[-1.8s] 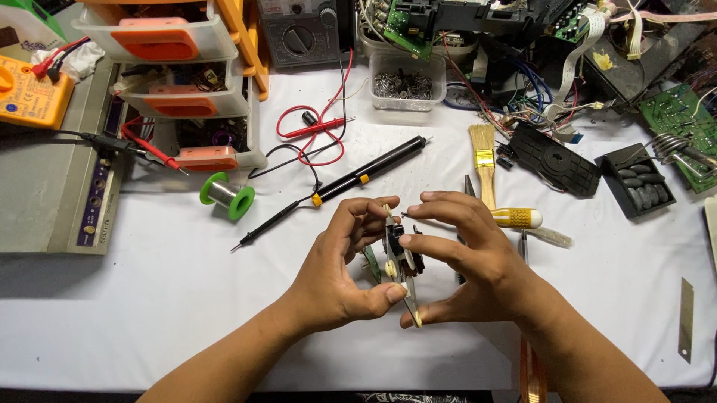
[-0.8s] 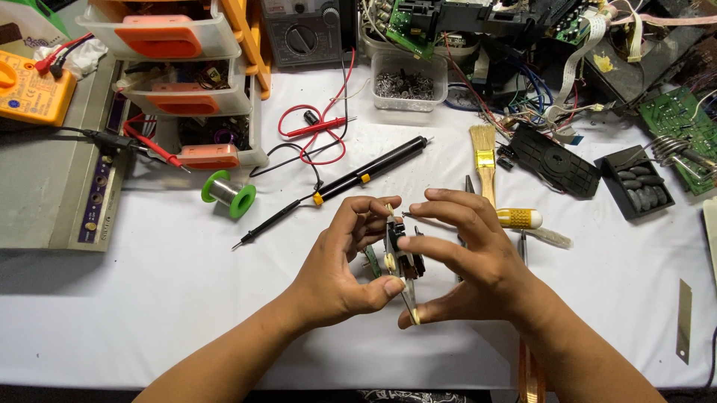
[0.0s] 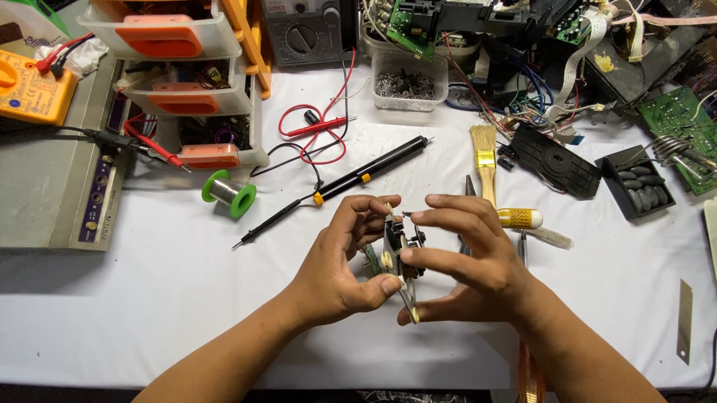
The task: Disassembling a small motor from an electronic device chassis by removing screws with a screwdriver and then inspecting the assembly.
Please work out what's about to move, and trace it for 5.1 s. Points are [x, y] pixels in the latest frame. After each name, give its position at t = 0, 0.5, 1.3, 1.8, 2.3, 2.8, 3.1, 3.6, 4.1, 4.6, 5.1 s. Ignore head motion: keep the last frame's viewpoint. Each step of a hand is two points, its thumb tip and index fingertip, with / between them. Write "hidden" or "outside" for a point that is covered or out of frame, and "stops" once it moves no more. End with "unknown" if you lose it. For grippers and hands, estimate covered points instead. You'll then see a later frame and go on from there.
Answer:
gray metal disc drive mechanism with motor and gears: [400, 257] [400, 258] [394, 263] [393, 263] [394, 263] [394, 254] [392, 246] [389, 244] stops
left hand: [397, 282]/[387, 217] [396, 292]/[390, 218] [394, 337]/[357, 254] [396, 335]/[357, 256] [394, 334]/[358, 256] [389, 316]/[378, 241] [382, 298]/[388, 226] [368, 261]/[382, 203] [365, 263]/[387, 209] [363, 263]/[394, 204] [363, 264]/[378, 189]
right hand: [399, 321]/[407, 255] [399, 324]/[403, 239] [407, 261]/[422, 234] [410, 258]/[421, 237] [411, 259]/[421, 239] [414, 257]/[427, 237] [413, 252]/[428, 235] [406, 253]/[426, 239] [404, 258]/[422, 241] stops

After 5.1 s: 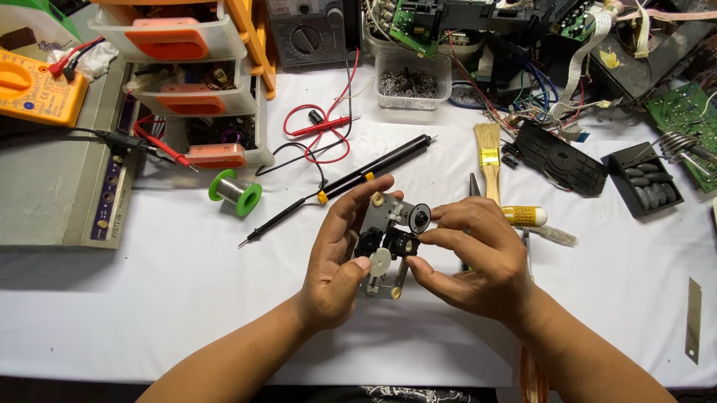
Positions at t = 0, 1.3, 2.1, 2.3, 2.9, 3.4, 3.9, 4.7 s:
left hand: [366, 259]/[382, 186] [354, 246]/[357, 175] [351, 245]/[346, 180] [350, 247]/[345, 182] [349, 241]/[336, 180] [349, 248]/[339, 182] [348, 249]/[338, 184] [343, 249]/[335, 187]
right hand: [406, 256]/[423, 237] [401, 261]/[421, 242] [396, 277]/[414, 250] [394, 279]/[413, 253] [393, 285]/[408, 256] [391, 278]/[408, 260] [395, 265]/[419, 248] [397, 266]/[419, 248]

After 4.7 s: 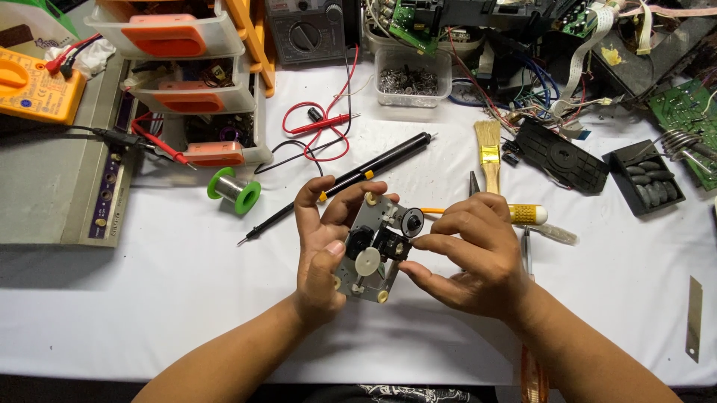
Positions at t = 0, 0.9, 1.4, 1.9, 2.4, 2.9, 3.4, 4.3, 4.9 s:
gray metal disc drive mechanism with motor and gears: [375, 246] [360, 227] [370, 210] [389, 199] [385, 203] [381, 204] [378, 206] [392, 206] [395, 212]
left hand: [342, 247]/[334, 184] [324, 228]/[304, 173] [333, 207]/[330, 151] [388, 229]/[350, 148] [384, 233]/[347, 158] [380, 229]/[345, 156] [379, 227]/[344, 156] [397, 265]/[381, 191] [401, 267]/[384, 205]
right hand: [397, 263]/[418, 246] [394, 280]/[397, 231] [405, 251]/[404, 190] [421, 231]/[426, 174] [416, 239]/[424, 180] [414, 242]/[419, 183] [409, 248]/[417, 184] [427, 233]/[424, 179] [419, 241]/[429, 184]

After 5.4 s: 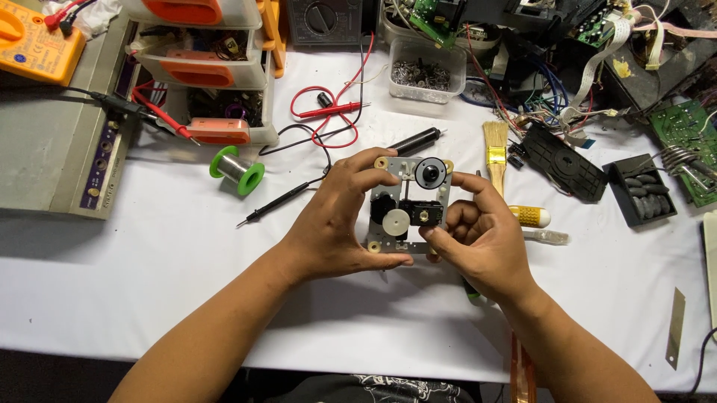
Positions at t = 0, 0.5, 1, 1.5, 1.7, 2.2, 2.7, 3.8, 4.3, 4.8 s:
left hand: [410, 262]/[394, 182] [410, 264]/[394, 186] [411, 263]/[402, 191] [410, 261]/[399, 194] [410, 258]/[399, 196] [409, 259]/[400, 194] [411, 262]/[402, 190] [408, 257]/[399, 200] [411, 263]/[398, 186] [412, 264]/[404, 191]

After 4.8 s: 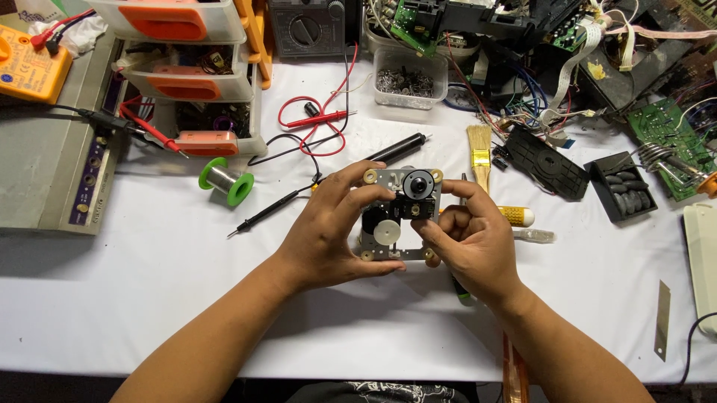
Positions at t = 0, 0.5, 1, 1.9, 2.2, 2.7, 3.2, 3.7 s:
gray metal disc drive mechanism with motor and gears: [400, 214] [394, 209] [399, 210] [406, 197] [404, 203] [377, 233] [339, 200] [327, 203]
yellow-handled screwdriver: [507, 216] [507, 216] [507, 216] [507, 216] [507, 216] [507, 216] [464, 213] [464, 203]
left hand: [401, 267]/[389, 196] [397, 263]/[379, 203] [398, 272]/[374, 155] [396, 251]/[368, 152] [362, 235]/[376, 157] [316, 207]/[411, 189] [291, 201]/[360, 159] [279, 175]/[361, 155]
right hand: [419, 225]/[432, 190] [435, 221]/[429, 181] [437, 210]/[430, 191] [431, 235]/[442, 213] [438, 226]/[437, 190] [415, 229]/[407, 197] [468, 228]/[469, 204] [471, 214]/[466, 199]

